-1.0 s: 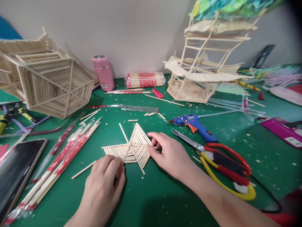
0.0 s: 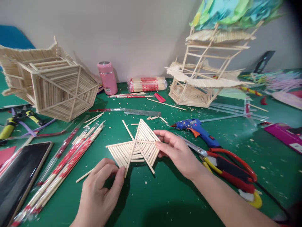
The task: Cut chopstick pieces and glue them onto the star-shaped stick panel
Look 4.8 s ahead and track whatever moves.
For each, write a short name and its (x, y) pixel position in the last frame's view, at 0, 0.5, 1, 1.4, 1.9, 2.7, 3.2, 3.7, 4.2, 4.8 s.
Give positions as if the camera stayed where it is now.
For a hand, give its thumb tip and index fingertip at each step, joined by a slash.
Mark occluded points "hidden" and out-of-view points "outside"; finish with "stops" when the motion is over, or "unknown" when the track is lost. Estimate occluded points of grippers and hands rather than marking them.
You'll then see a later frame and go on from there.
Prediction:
star-shaped stick panel: (135, 143) (137, 141) (136, 143) (130, 139) (128, 139) (129, 139) (129, 141) stops
blue hot glue gun: (194, 127) (194, 127) (194, 127) (194, 127) (194, 127) (190, 139) (186, 153) (188, 167) (180, 168) (182, 167)
short chopstick piece: (137, 161) (143, 161) (144, 164) (138, 158) (133, 157) (132, 159) (131, 160) stops
left hand: (122, 169)/(121, 180) (140, 155)/(139, 157) (141, 157)/(139, 159) (132, 151)/(132, 153) (128, 149)/(131, 154) (127, 148)/(133, 158) (126, 147)/(133, 155) (126, 147)/(134, 154) (126, 147)/(135, 152) (125, 147)/(135, 151)
right hand: (155, 142)/(152, 134) (162, 139)/(157, 129) (170, 137)/(163, 129) (232, 155)/(229, 147) (206, 139)/(205, 134) unknown

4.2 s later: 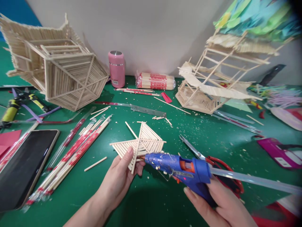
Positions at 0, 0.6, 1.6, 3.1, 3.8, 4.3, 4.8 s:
blue hot glue gun: (184, 170) (185, 169) (187, 168) (195, 167) (197, 165) (190, 165) (190, 165)
right hand: (190, 196)/(183, 173) (190, 195)/(185, 171) (190, 193)/(187, 168) (197, 192)/(192, 166) (196, 191)/(192, 163) (193, 192)/(189, 164) (191, 191)/(188, 164)

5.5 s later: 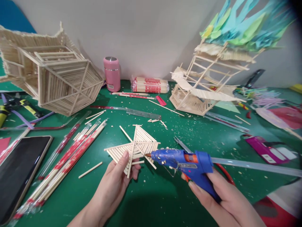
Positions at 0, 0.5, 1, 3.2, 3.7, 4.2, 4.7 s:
blue hot glue gun: (189, 165) (189, 166) hidden (205, 139) (205, 142) stops
left hand: (130, 150)/(137, 158) (130, 150)/(138, 158) (129, 150)/(137, 158) (131, 151)/(137, 160) (134, 152)/(138, 158) (135, 155)/(139, 167) (136, 155)/(138, 165)
right hand: (192, 188)/(186, 163) (194, 191)/(188, 169) unknown

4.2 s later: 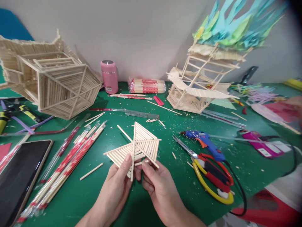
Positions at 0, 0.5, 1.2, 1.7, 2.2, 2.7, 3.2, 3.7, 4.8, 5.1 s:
star-shaped stick panel: (134, 144) (134, 143) (134, 143) (134, 143) (134, 143) (134, 143) (135, 143) (144, 156) stops
short chopstick piece: (139, 163) (139, 161) (139, 161) (139, 160) (139, 161) (139, 161) (141, 160) (146, 174) stops
left hand: (134, 154)/(139, 165) (135, 154)/(138, 164) (135, 154)/(139, 162) (135, 155)/(138, 164) (136, 155)/(137, 164) (136, 155)/(136, 164) (134, 154)/(138, 159) (138, 166)/(145, 180) (143, 171)/(145, 152) (143, 169)/(144, 152)
right hand: (142, 162)/(140, 168) (141, 158)/(140, 165) (142, 156)/(141, 165) (142, 158)/(141, 167) (141, 158)/(142, 168) (140, 159)/(141, 167) (166, 169)/(159, 165) (167, 153)/(161, 149) (163, 155)/(160, 147) (170, 152)/(163, 147)

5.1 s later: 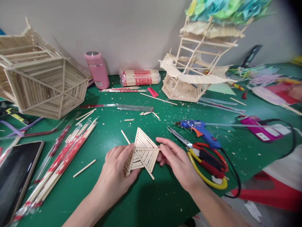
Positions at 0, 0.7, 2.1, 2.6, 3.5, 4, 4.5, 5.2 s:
star-shaped stick panel: (135, 151) (99, 131) (135, 153) (134, 150) stops
left hand: (135, 163)/(136, 145) (104, 142)/(94, 125) (136, 166)/(138, 149) (131, 169)/(137, 168) (128, 168)/(134, 166) (130, 171)/(134, 169) stops
right hand: (161, 144)/(156, 140) (90, 192)/(103, 152) (152, 160)/(145, 157) (142, 165)/(141, 167) (142, 165)/(142, 170) (142, 165)/(142, 169) (144, 167)/(141, 167) (144, 166)/(141, 166)

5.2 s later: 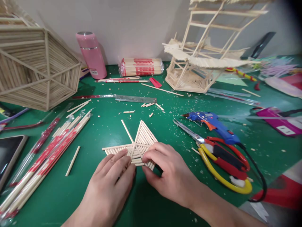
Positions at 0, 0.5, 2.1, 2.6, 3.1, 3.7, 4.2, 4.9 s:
star-shaped stick panel: (135, 146) (140, 145) (140, 145) (140, 145) (140, 145) (137, 141) (136, 137) (136, 135)
blue hot glue gun: (208, 122) (208, 122) (208, 122) (208, 122) (209, 118) (210, 113) stops
short chopstick piece: (140, 164) (139, 153) (139, 153) (139, 153) (139, 153) (140, 154) (140, 155) hidden
longer chopstick piece: (73, 161) (73, 161) hidden (78, 156) (107, 166) (127, 162) (140, 160) (139, 156)
left hand: (130, 171)/(136, 167) (123, 190)/(123, 167) unknown
right hand: (147, 165)/(144, 165) (169, 140)/(169, 144) (218, 152)/(210, 141) (225, 137)/(217, 130) unknown

